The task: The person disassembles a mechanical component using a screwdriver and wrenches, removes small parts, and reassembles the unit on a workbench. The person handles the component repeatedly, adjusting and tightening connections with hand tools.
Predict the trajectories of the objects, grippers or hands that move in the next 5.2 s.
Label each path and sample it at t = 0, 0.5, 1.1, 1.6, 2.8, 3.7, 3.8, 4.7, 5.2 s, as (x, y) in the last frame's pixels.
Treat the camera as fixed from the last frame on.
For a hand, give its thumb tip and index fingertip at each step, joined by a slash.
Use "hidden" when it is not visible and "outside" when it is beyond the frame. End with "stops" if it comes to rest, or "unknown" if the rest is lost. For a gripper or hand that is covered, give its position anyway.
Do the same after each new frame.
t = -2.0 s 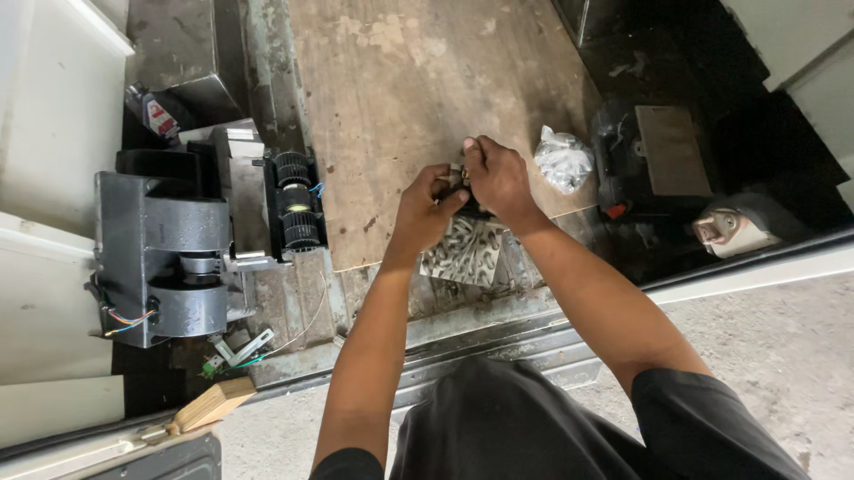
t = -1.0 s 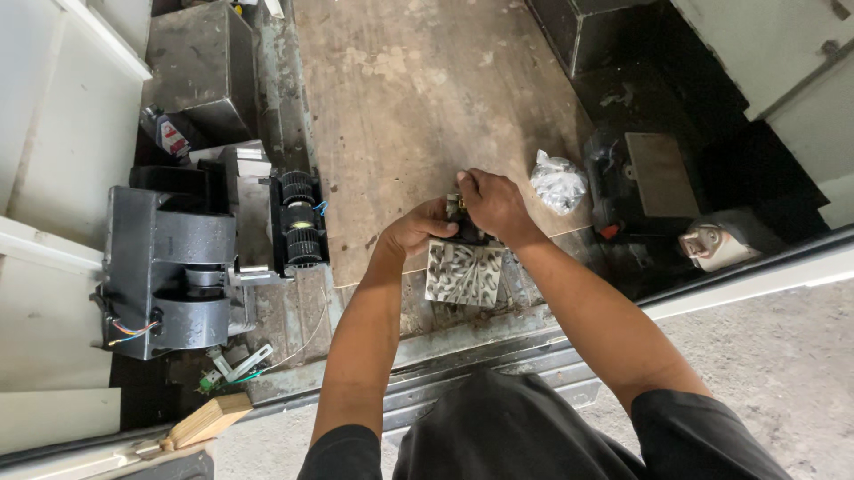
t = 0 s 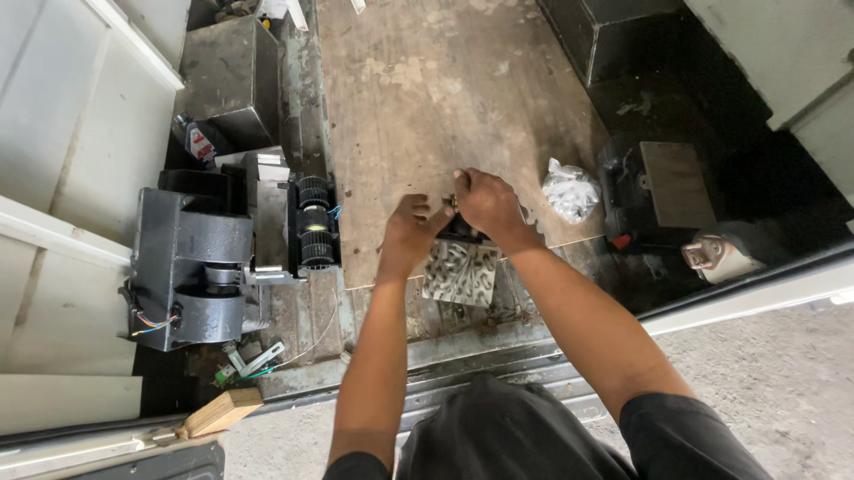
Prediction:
finned metal evaporator core with brass valve: (462, 263) (431, 261) (410, 267) (403, 275) (445, 281) (459, 266) (461, 266) (453, 252) (457, 246)
left hand: (452, 211)/(429, 201) (412, 222)/(397, 219) (369, 220)/(364, 219) (387, 240)/(368, 247) (420, 263)/(415, 281) (460, 261)/(435, 238) (456, 250)/(440, 239) (421, 206)/(430, 209) (430, 203)/(427, 206)
right hand: (458, 173)/(463, 183) (395, 173)/(411, 195) (376, 182)/(392, 198) (372, 189)/(390, 208) (396, 224)/(417, 227) (445, 209)/(455, 216) (443, 205)/(452, 211) (447, 176)/(459, 191) (448, 170)/(456, 184)

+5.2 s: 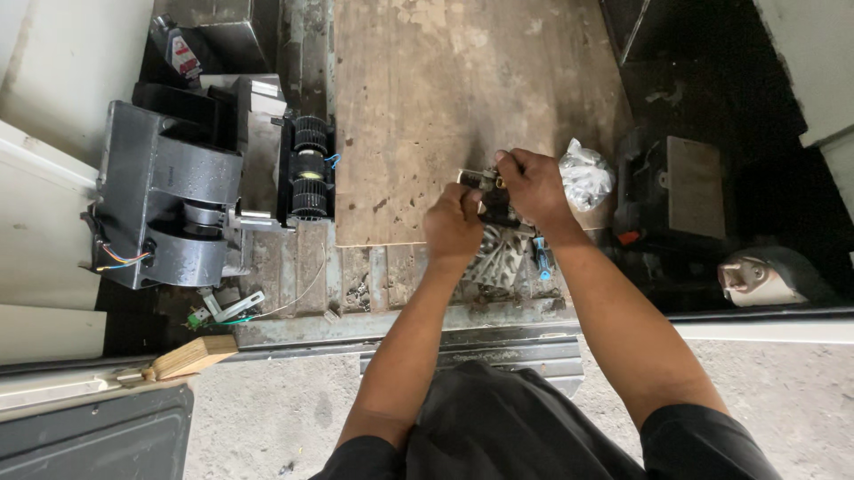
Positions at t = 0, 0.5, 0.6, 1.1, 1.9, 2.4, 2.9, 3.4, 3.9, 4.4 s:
finned metal evaporator core with brass valve: (496, 240) (486, 229) (489, 235) (474, 242) (472, 249) (480, 227) (460, 225) (423, 281) (430, 294) (417, 305)
left hand: (475, 191)/(471, 193) (462, 197)/(473, 192) (484, 199)/(476, 189) (463, 194)/(459, 197) (390, 202)/(399, 194) (288, 357)/(290, 355) (350, 445)/(336, 471) (415, 254)/(388, 218) (413, 243)/(421, 217) (403, 257)/(404, 246)
right hand: (500, 156)/(504, 171) (498, 146)/(502, 156) (501, 145)/(503, 159) (484, 166)/(491, 181) (491, 197)/(503, 214) (501, 143)/(502, 148) (457, 139)/(464, 147) (422, 181)/(437, 202) (434, 192)/(446, 213) (401, 206)/(420, 225)

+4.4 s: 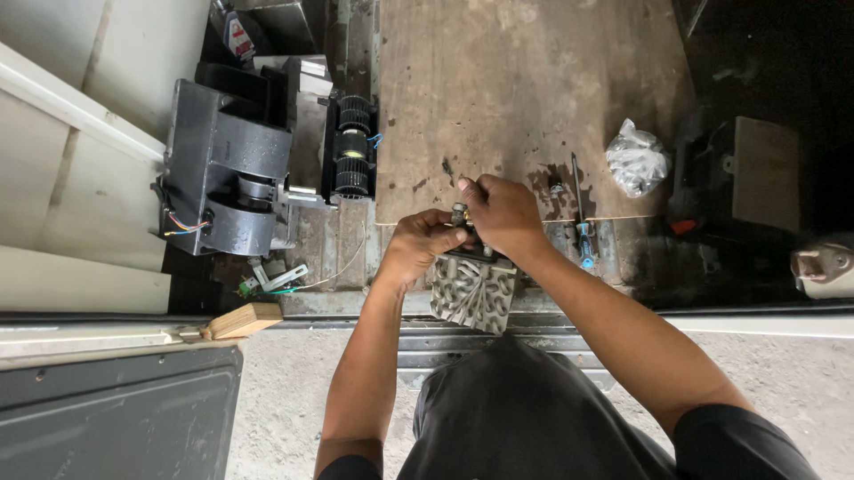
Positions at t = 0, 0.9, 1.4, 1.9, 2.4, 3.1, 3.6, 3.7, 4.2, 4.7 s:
finned metal evaporator core with brass valve: (474, 280) (463, 265) (466, 268) (475, 279) (451, 280) (489, 244) (526, 234) (525, 234) (524, 228) (521, 225)
left hand: (462, 233)/(462, 222) (450, 214)/(450, 213) (468, 222)/(454, 220) (466, 230)/(466, 213) (433, 235)/(428, 204) (501, 184)/(500, 142) (541, 151)/(536, 148) (539, 152)/(529, 146) (541, 149)/(530, 155) (528, 132)/(520, 142)
right hand: (462, 183)/(479, 203) (453, 162)/(469, 186) (461, 166)/(473, 194) (467, 166)/(474, 190) (461, 200)/(448, 207) (501, 202)/(500, 188) (534, 185)/(541, 161) (532, 173)/(542, 153) (535, 156)/(535, 146) (536, 172)/(527, 166)

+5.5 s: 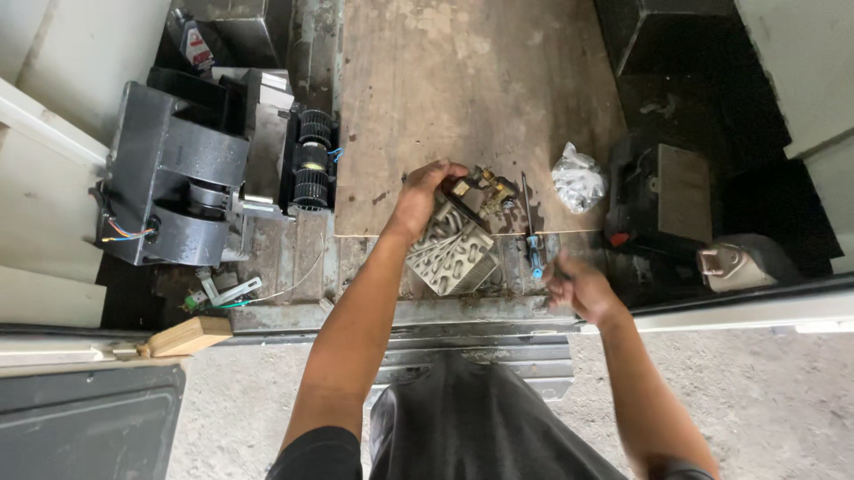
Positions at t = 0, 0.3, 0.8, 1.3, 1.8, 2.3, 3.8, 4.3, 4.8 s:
finned metal evaporator core with brass valve: (454, 244) (441, 252) (442, 261) (426, 259) (446, 248) (437, 255) (440, 282) (461, 275) (460, 269)
long screwdriver with blue and black handle: (531, 235) (531, 235) (531, 235) (531, 235) (521, 219) (538, 235) (524, 238) (404, 247) (398, 225)
left hand: (442, 160)/(466, 171) (426, 161)/(448, 175) (471, 217)/(441, 202) (452, 254)/(410, 205) (376, 267)/(413, 214) (357, 278)/(356, 228) (392, 310)/(365, 295) (380, 304)/(365, 289) (385, 300)/(362, 284)
right hand: (565, 248)/(547, 278) (599, 402)/(616, 402) (468, 202)/(469, 185) (486, 165)/(477, 181) (514, 235)/(519, 248) (532, 232)/(532, 232) (487, 245)/(497, 235) (374, 265)/(384, 259) (376, 244)/(385, 237)

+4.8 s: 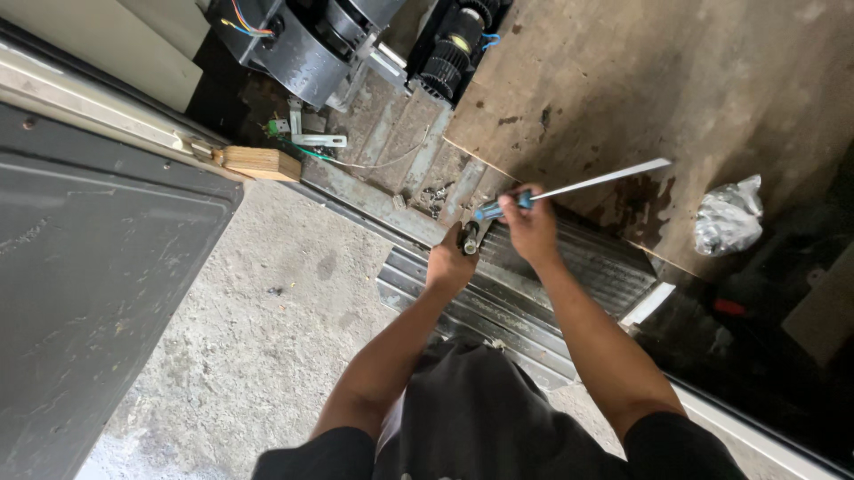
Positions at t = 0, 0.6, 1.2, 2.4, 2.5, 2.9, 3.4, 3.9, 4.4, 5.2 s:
finned metal evaporator core with brass valve: (571, 264) (569, 264) (565, 267) (567, 273) (566, 267) (567, 268) (567, 271) (574, 265) (580, 244) (565, 240)
long screwdriver with blue and black handle: (550, 193) (528, 202) (555, 200) (514, 212) (536, 214) (516, 227) (515, 229) (574, 239) (670, 340) (471, 248)
left hand: (477, 249)/(460, 218) (473, 258)/(462, 233) (470, 260)/(456, 229) (469, 259)/(458, 235) (471, 258)/(459, 226) (473, 252)/(459, 229) (473, 254)/(461, 227) (495, 236)/(481, 206) (496, 211)/(488, 208) (495, 255)/(488, 199)
right hand: (506, 194)/(517, 189) (490, 206)/(499, 200) (498, 210)/(504, 205) (473, 232)/(481, 221) (482, 223)/(491, 213) (471, 231)/(480, 218) (470, 228)/(478, 216) (525, 217)/(534, 213) (592, 262)/(601, 261) (480, 242)/(495, 236)

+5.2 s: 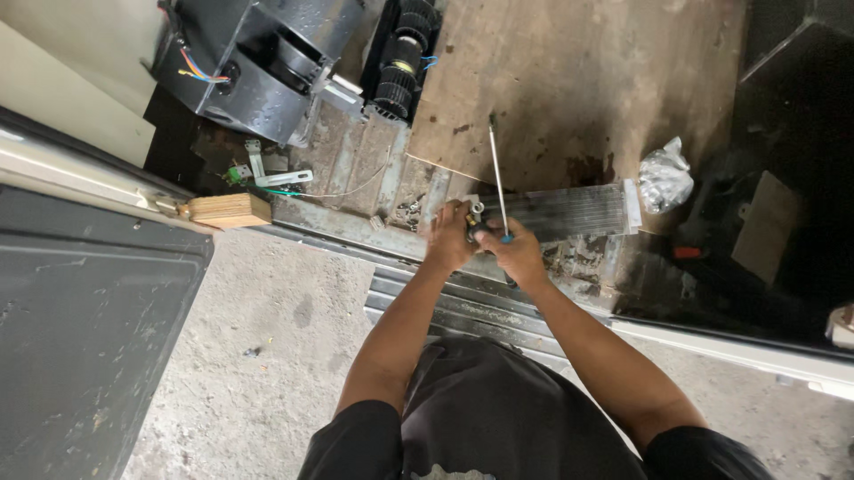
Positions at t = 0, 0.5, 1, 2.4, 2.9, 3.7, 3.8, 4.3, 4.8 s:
finned metal evaporator core with brass valve: (550, 215) (533, 206) (532, 205) (555, 233) (564, 233) (547, 227) (544, 228) (539, 230) (536, 232)
long screwdriver with blue and black handle: (503, 213) (479, 208) (480, 206) (483, 237) (489, 226) (497, 231) (496, 230) (496, 235) (601, 187)
left hand: (489, 245)/(471, 195) (470, 242)/(461, 213) (459, 225)/(453, 222) (475, 255)/(476, 237) (475, 260)/(474, 245) (396, 185)/(407, 185) (405, 166)/(413, 174) (425, 222)/(417, 201) (525, 250)/(508, 209)
right hand: (475, 234)/(486, 226) (461, 231)/(478, 216) (461, 230)/(479, 216) (484, 268)/(493, 252) (482, 263)/(491, 249) (483, 264)/(493, 252) (482, 263)/(490, 252) (480, 264)/(486, 252) (573, 214)/(574, 206)

